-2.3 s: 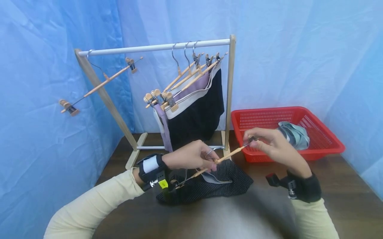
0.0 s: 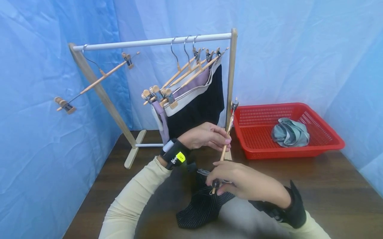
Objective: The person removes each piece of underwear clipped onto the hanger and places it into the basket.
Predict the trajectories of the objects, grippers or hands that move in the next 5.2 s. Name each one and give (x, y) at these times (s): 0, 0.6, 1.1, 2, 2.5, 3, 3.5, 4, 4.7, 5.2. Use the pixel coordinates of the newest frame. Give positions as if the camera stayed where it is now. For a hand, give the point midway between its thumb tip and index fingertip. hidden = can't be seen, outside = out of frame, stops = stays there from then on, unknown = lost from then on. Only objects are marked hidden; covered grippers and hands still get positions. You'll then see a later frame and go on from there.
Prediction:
wooden clip hanger: (226, 145) (226, 145) (226, 144) (229, 142) (229, 141) (229, 139) (230, 138) (223, 125) (189, 125) (177, 128)
left hand: (227, 141) (227, 144) (227, 144) (229, 142) (230, 141) (231, 139) (231, 138) (223, 125) (190, 128) (179, 129)
right hand: (209, 189) (208, 189) (207, 187) (205, 184) (207, 181) (206, 179) (205, 181) (203, 181) (204, 172) (200, 188)

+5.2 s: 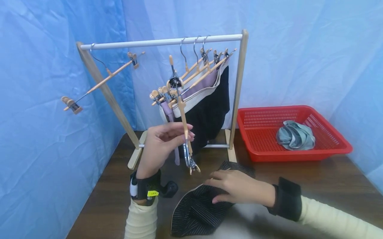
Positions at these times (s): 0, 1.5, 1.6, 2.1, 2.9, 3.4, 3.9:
black pinstriped underwear: (205, 204) (213, 201) (213, 202) (216, 201) (232, 152) (267, 109) (276, 100)
right hand: (206, 191) (209, 193) (209, 193) (213, 186) (233, 134) (271, 89) (281, 81)

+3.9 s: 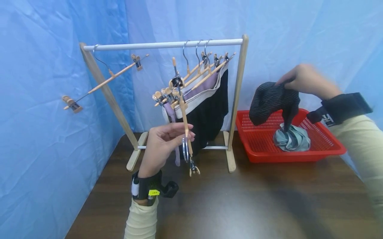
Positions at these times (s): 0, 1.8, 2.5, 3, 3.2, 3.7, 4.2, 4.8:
wooden clip hanger: (186, 129) (188, 130) (190, 130) (189, 131) (190, 131) (189, 130) (186, 128) (155, 112)
black pinstriped underwear: (274, 103) hidden hidden (263, 137) stops
left hand: (188, 130) (191, 132) (191, 132) (191, 131) (191, 131) (191, 131) (188, 131) (159, 113)

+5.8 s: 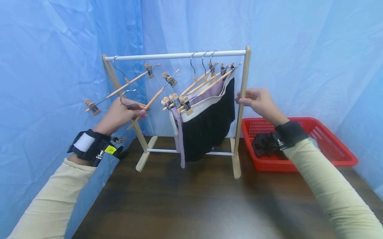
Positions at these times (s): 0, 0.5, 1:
wooden clip hanger: (145, 109) (133, 91) (131, 80)
left hand: (146, 110) (136, 92) (134, 79)

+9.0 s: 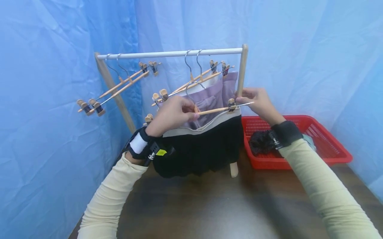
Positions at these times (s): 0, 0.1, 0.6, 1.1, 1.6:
wooden clip hanger: (197, 114) (199, 116) (202, 132) (207, 143) (207, 148)
black underwear with white waistband: (200, 147) (202, 150) (204, 159) (207, 170) (210, 174)
left hand: (196, 117) (198, 120) (201, 134) (206, 144) (208, 150)

